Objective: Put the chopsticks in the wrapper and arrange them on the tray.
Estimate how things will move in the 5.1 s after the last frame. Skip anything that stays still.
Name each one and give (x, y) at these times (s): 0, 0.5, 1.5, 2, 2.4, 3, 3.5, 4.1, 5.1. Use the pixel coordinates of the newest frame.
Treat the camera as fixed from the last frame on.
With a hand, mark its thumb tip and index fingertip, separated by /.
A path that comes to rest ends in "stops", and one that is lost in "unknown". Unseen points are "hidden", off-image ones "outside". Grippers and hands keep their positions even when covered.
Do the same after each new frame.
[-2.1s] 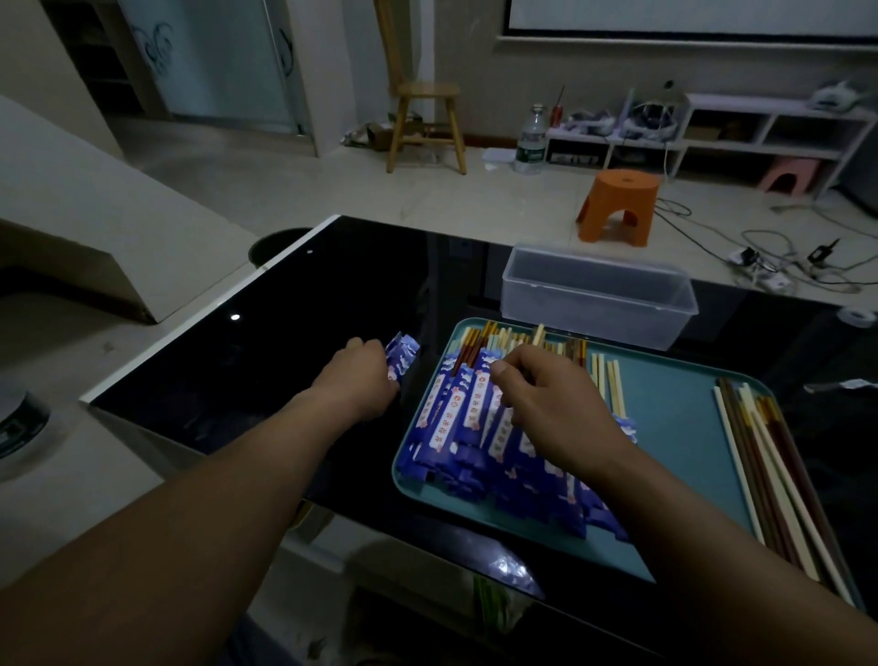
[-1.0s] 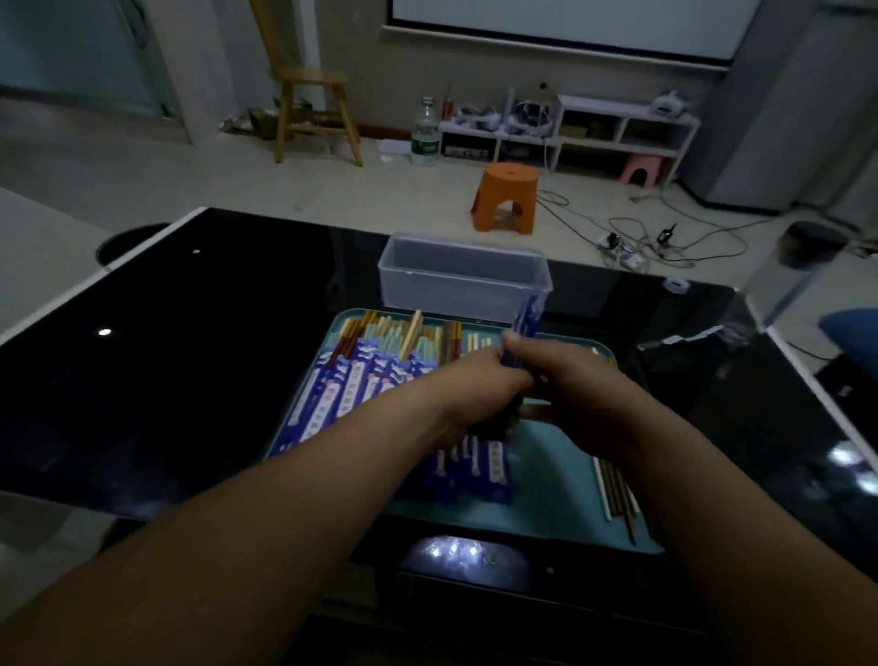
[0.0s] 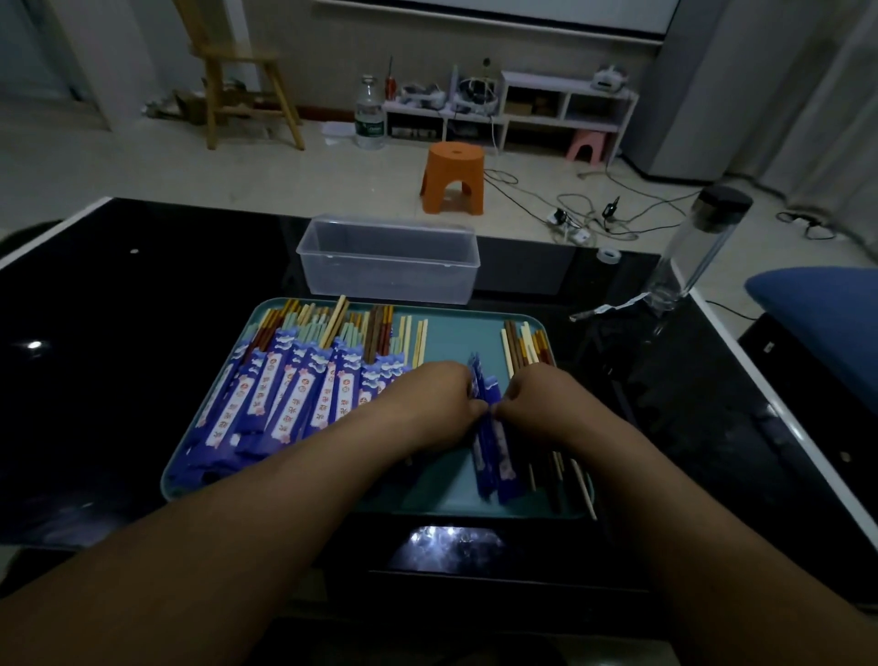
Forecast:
stack of blue wrappers: (490, 433) (501, 424) (475, 411) stops
blue chopstick wrapper: hidden hidden hidden hidden hidden (459, 350) (447, 344) (424, 388) (425, 431)
pale bamboo chopstick pair: hidden hidden hidden (511, 402) (518, 378) (534, 306) (497, 309) (571, 284) (494, 338)
left hand: (483, 399)/(464, 407) (497, 414)/(460, 391) (461, 401)/(449, 392) (449, 401)/(446, 404) (455, 391)/(450, 401) (456, 370)/(463, 380) (451, 352)/(456, 365) (452, 348)/(457, 376) (465, 379)/(466, 380)
right hand: (497, 408)/(510, 418) (534, 399)/(543, 389) (502, 397)/(514, 398) (499, 381)/(514, 386) (503, 375)/(522, 387) (508, 316)/(514, 323) (468, 339)/(464, 349) (547, 272)/(531, 291) (522, 279)/(504, 304)

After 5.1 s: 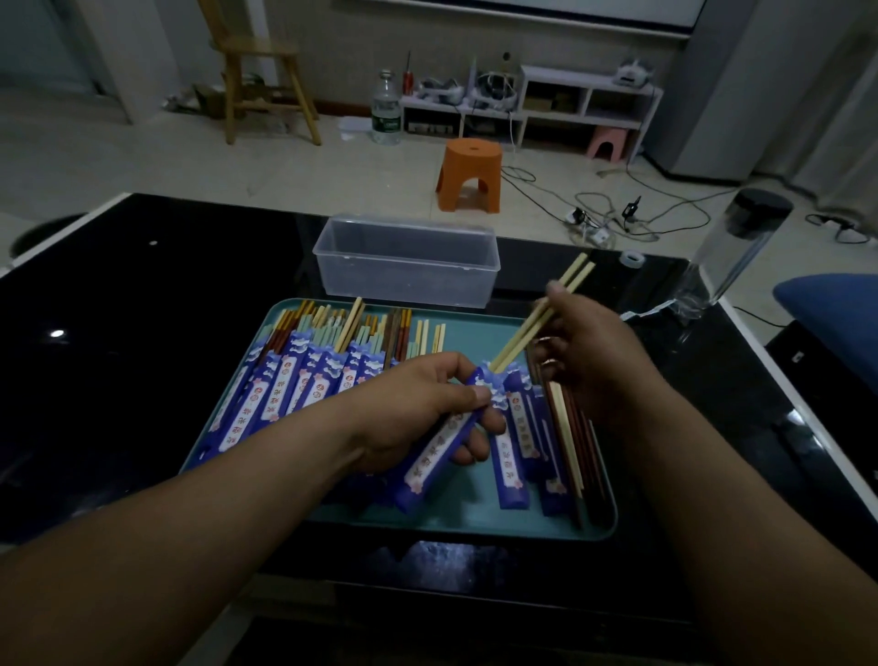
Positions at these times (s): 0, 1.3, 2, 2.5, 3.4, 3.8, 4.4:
blue chopstick wrapper: (442, 442) (419, 387) (435, 468) (439, 480) stops
pale bamboo chopstick pair: (514, 346) (418, 313) (443, 358) (461, 355) stops
blue chopstick wrapper: hidden hidden hidden (510, 473) (499, 487) (509, 440) (524, 369)
pale bamboo chopstick pair: (564, 426) (564, 426) (564, 426) (555, 378) (541, 383) (541, 382) (579, 366)
left hand: (486, 392)/(486, 392) (437, 330)/(440, 337) (458, 392)/(474, 383) (519, 414)/(507, 386) (534, 442)/(499, 410) (496, 424)/(487, 397) (524, 376)/(522, 382)
right hand: (547, 287)/(527, 312) (426, 372)/(426, 397) (484, 397)/(495, 426) (546, 399)/(564, 397) (531, 399)/(562, 408) (532, 396)/(562, 408) (567, 359)/(573, 373)

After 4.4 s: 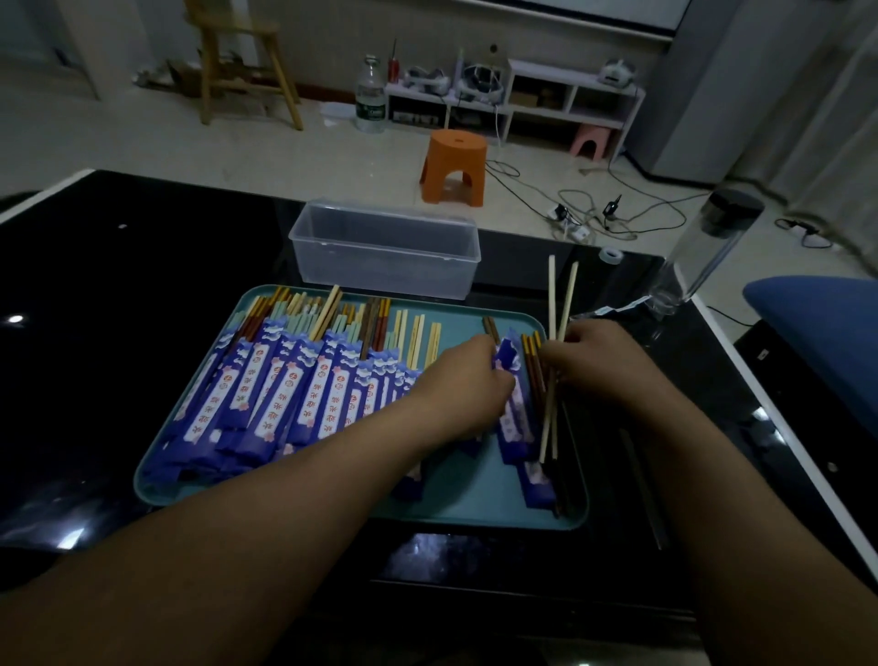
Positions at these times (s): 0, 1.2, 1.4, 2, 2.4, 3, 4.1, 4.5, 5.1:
blue chopstick wrapper: (502, 360) (427, 411) (427, 416) (423, 413) (427, 414) (424, 426) (409, 418) (416, 403) (417, 391)
pale bamboo chopstick pair: (556, 357) (508, 311) (513, 301) (577, 279) (574, 279) (525, 292) (447, 323) (419, 328) (427, 344)
left hand: (502, 367)/(499, 372) (470, 354)/(472, 375) (471, 362)/(464, 378) (471, 369)/(462, 371) (474, 380)/(473, 384) (473, 371)/(479, 386) (442, 358)/(452, 367) (427, 338)/(408, 305) (502, 393)/(497, 387)
right hand: (545, 350)/(550, 365) (472, 346)/(476, 352) (475, 341)/(477, 352) (534, 289)/(522, 307) (542, 280)/(527, 296) (479, 323)/(473, 337) (497, 314)/(493, 321) (509, 326)/(503, 344) (536, 387)/(544, 399)

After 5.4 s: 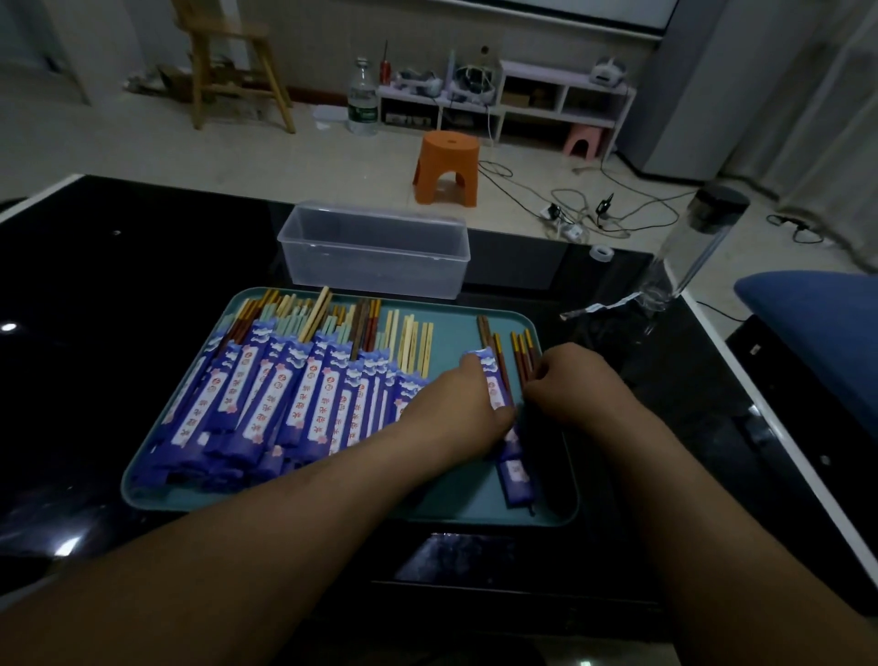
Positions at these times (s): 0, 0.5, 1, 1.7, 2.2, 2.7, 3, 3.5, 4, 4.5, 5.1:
blue chopstick wrapper: hidden hidden (494, 414) (454, 326) (452, 350) (431, 377) (412, 407) (414, 419) (413, 454) (458, 446) (448, 445)
gold-tipped red chopstick pair: (525, 371) (518, 383) (531, 386) (568, 313) (564, 300) (573, 287) (597, 267) (558, 279) (510, 345) (514, 362) (470, 340)
left hand: (512, 407)/(481, 374) (510, 413)/(490, 405) (504, 408)/(487, 408) (449, 335)/(459, 343) (459, 312)/(476, 339) (448, 306)/(477, 339) (438, 335)/(473, 382) (453, 342)/(470, 396) (469, 395)/(476, 420) (504, 381)/(513, 406) (475, 365)/(503, 384)
right hand: (530, 386)/(532, 394) (510, 394)/(532, 391) (513, 392)/(530, 395) (549, 316)/(558, 327) (538, 315)/(546, 320) (543, 321)/(546, 340) (552, 273)/(542, 287) (518, 283)/(508, 298) (549, 282)/(555, 273) (536, 305)/(530, 290) (502, 330)/(481, 356)

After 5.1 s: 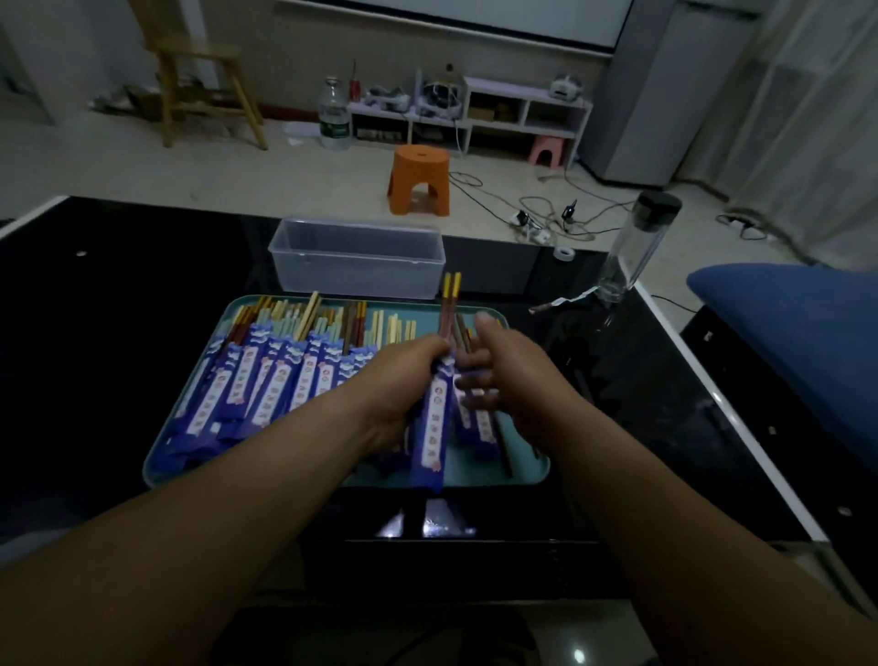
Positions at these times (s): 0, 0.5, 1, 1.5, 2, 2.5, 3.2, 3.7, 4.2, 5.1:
blue chopstick wrapper: (434, 419) (392, 438) (388, 367) (388, 367) (388, 367) hidden hidden hidden hidden hidden
gold-tipped red chopstick pair: (447, 327) (381, 319) stops
blue chopstick wrapper: (484, 426) (484, 426) (482, 412) (465, 403) (473, 375) (445, 350) (444, 374) (443, 383) (443, 386) (439, 409)
gold-tipped red chopstick pair: hidden hidden (512, 365) (488, 369) (484, 363) (533, 293) (554, 285) (587, 271) (564, 278) (501, 342)
left hand: (453, 349)/(478, 364) (427, 358)/(442, 357) (485, 396)/(486, 372) (472, 400)/(466, 375) (469, 391)/(457, 371) (454, 341)/(455, 347) (454, 350)/(474, 357) (464, 335)/(474, 382) (466, 335)/(479, 383) (475, 381)/(480, 401)
right hand: (474, 319)/(458, 343) (428, 395)/(435, 421) (514, 384)/(518, 388) (486, 383)/(502, 389) (481, 388)/(500, 389) (514, 320)/(516, 331) (517, 295)/(517, 319) (564, 252)/(550, 276) (535, 266)/(528, 293) (546, 281)/(541, 266)

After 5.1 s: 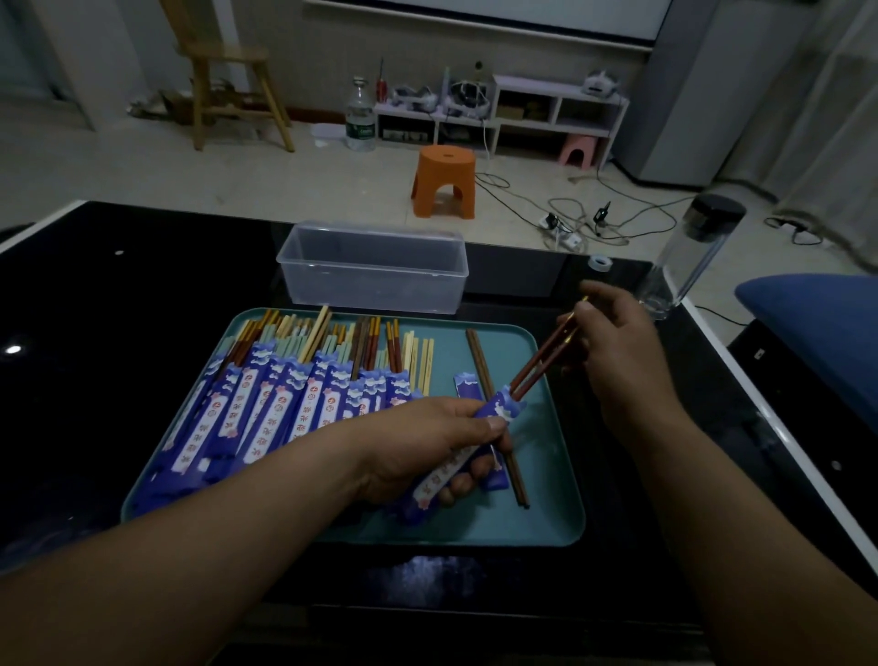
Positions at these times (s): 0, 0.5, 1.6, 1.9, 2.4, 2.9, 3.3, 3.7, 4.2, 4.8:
blue chopstick wrapper: (457, 457) (442, 444) (400, 419) (389, 413) (389, 413) hidden hidden hidden hidden hidden
gold-tipped red chopstick pair: (532, 373) (493, 358) (404, 351) stops
blue chopstick wrapper: (481, 431) (481, 431) (478, 434) (486, 436) (491, 396) (456, 351) (453, 402) (460, 439) (450, 455) (443, 455)
brown wooden chopstick pair: (498, 419) (498, 419) (502, 417) (507, 422) (513, 418) (564, 310) (537, 337) (642, 291) (609, 313) (597, 308)
left hand: (501, 422)/(506, 446) (481, 385)/(492, 424) (484, 411)/(448, 396) (494, 417)/(456, 396) (492, 413)/(479, 398) (456, 356)/(464, 361) (460, 332)/(490, 378) (482, 365)/(513, 401) (497, 402)/(505, 407) (492, 384)/(505, 413)
right hand: (587, 303)/(580, 284) (541, 313)/(532, 309) (498, 422)/(520, 411) (484, 426)/(522, 425) (499, 426)/(522, 429) (515, 323)/(514, 346) (495, 347)/(508, 379) (608, 261)/(578, 300) (577, 281)/(556, 322) (558, 285)/(542, 325)

